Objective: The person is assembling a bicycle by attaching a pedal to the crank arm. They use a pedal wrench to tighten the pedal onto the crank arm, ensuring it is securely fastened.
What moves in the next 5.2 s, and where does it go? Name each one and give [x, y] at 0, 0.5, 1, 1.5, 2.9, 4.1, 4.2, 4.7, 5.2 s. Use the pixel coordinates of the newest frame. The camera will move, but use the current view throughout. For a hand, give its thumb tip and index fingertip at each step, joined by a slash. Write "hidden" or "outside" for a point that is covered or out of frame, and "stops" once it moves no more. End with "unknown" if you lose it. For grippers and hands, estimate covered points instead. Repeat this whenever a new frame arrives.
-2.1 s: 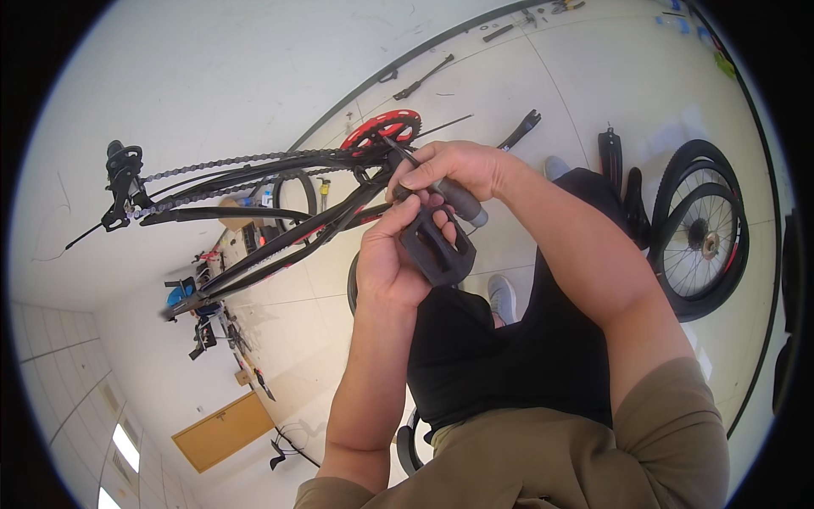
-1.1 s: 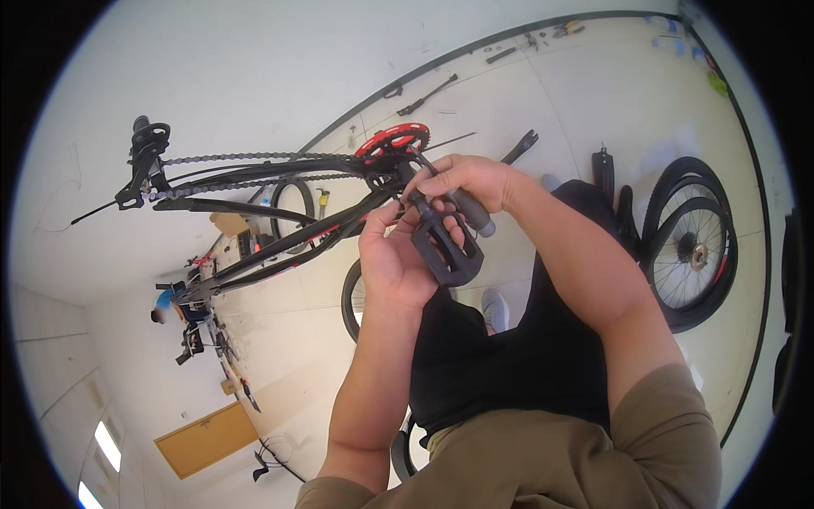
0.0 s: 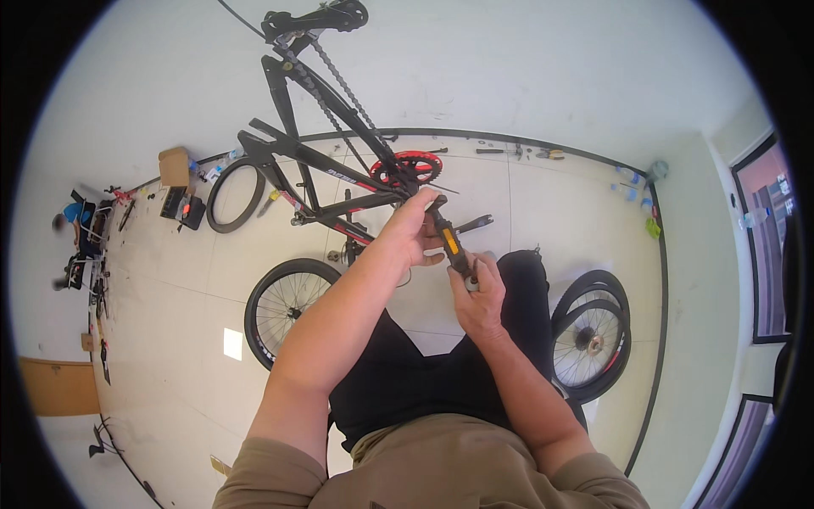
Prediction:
black pedal with orange reflectors: [452, 243] [458, 236] [471, 252] [482, 241] [485, 225] [468, 230] [472, 230] stops
pedal wrench with gray handle: [472, 280] [478, 277] [486, 294] [499, 283] [503, 280] [491, 292] [497, 291] [501, 280] [498, 288]
black crank arm: [418, 196] [417, 198] [433, 207] [436, 202] [445, 198] [442, 206] stops
black and red bicycle frame: [324, 165] [326, 176] [330, 171] [350, 172] [357, 174] stops
left hand: [439, 192]/[441, 218] [449, 199]/[446, 217] [437, 183]/[446, 207] [460, 190]/[464, 211] [462, 177]/[476, 193] [468, 222]/[458, 192] [471, 219]/[458, 192] [455, 217]/[454, 189] [456, 228]/[456, 187]
right hand: [456, 270]/[464, 254] [467, 254]/[467, 256] [477, 268]/[475, 271] [483, 262]/[492, 265] [502, 239]/[502, 240] [494, 245]/[474, 248] [488, 255]/[491, 249] [482, 253]/[489, 247] [502, 244]/[486, 246]

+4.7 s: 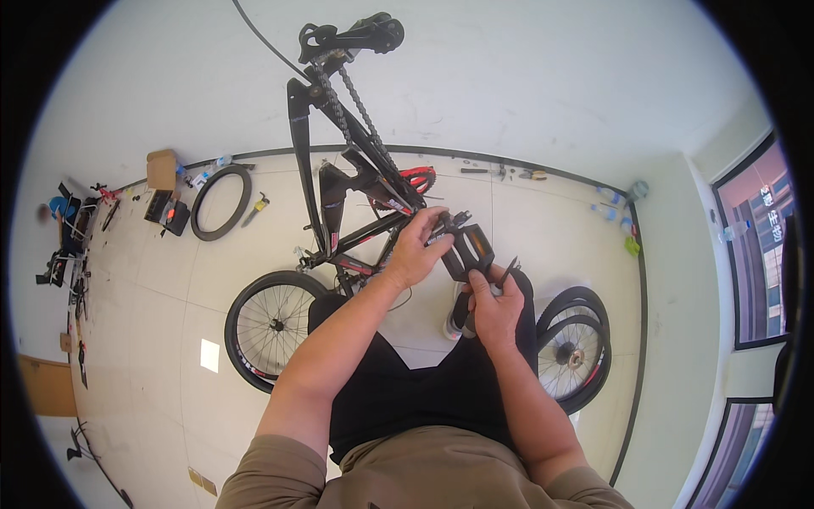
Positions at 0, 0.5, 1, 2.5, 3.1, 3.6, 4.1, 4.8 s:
black pedal with orange reflectors: [467, 251] [465, 251] [462, 248] [459, 249] [463, 249] [447, 255] [443, 256] [456, 252]
left hand: [447, 238]/[447, 211] [448, 249]/[449, 209] [454, 240]/[446, 210] [443, 223]/[450, 197] [444, 221]/[441, 202] [431, 224]/[447, 225] stops
right hand: [473, 274]/[479, 268] [491, 265]/[475, 266] [488, 269]/[476, 268] [486, 258]/[479, 267] [483, 260]/[481, 265] [474, 265]/[474, 261] [468, 269]/[470, 266] [460, 273]/[469, 259]

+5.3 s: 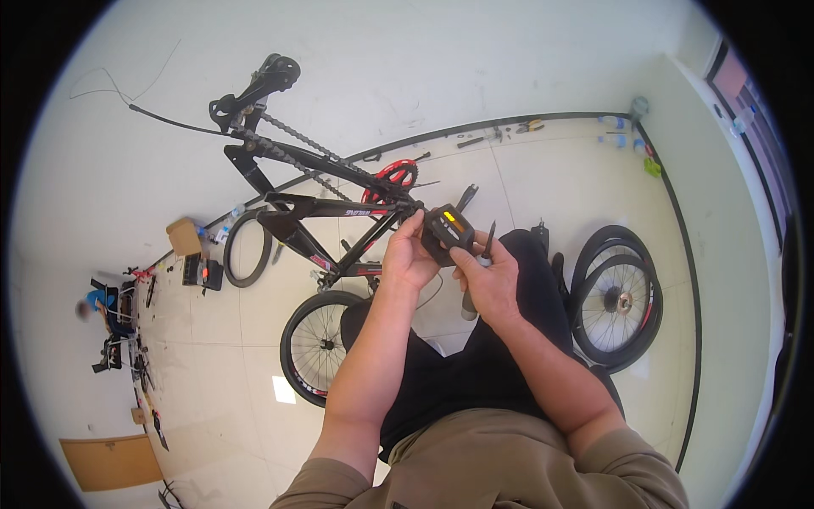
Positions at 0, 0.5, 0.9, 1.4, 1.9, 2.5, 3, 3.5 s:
pedal wrench with gray handle: [480, 271] [478, 271] [482, 270] [480, 271] [480, 271] [479, 272] [472, 291] [472, 292]
left hand: [420, 213]/[436, 211] [419, 212]/[434, 208] [419, 212]/[432, 208] [416, 215]/[428, 210] [417, 211]/[429, 212] [406, 228]/[410, 218] [400, 230]/[402, 193] [430, 243]/[410, 191]
right hand: [455, 251]/[461, 236] [456, 250]/[460, 237] [460, 249]/[463, 235] [458, 248]/[460, 235] [457, 250]/[460, 236] [459, 248]/[462, 235] [464, 246]/[456, 251] [465, 246]/[453, 254]

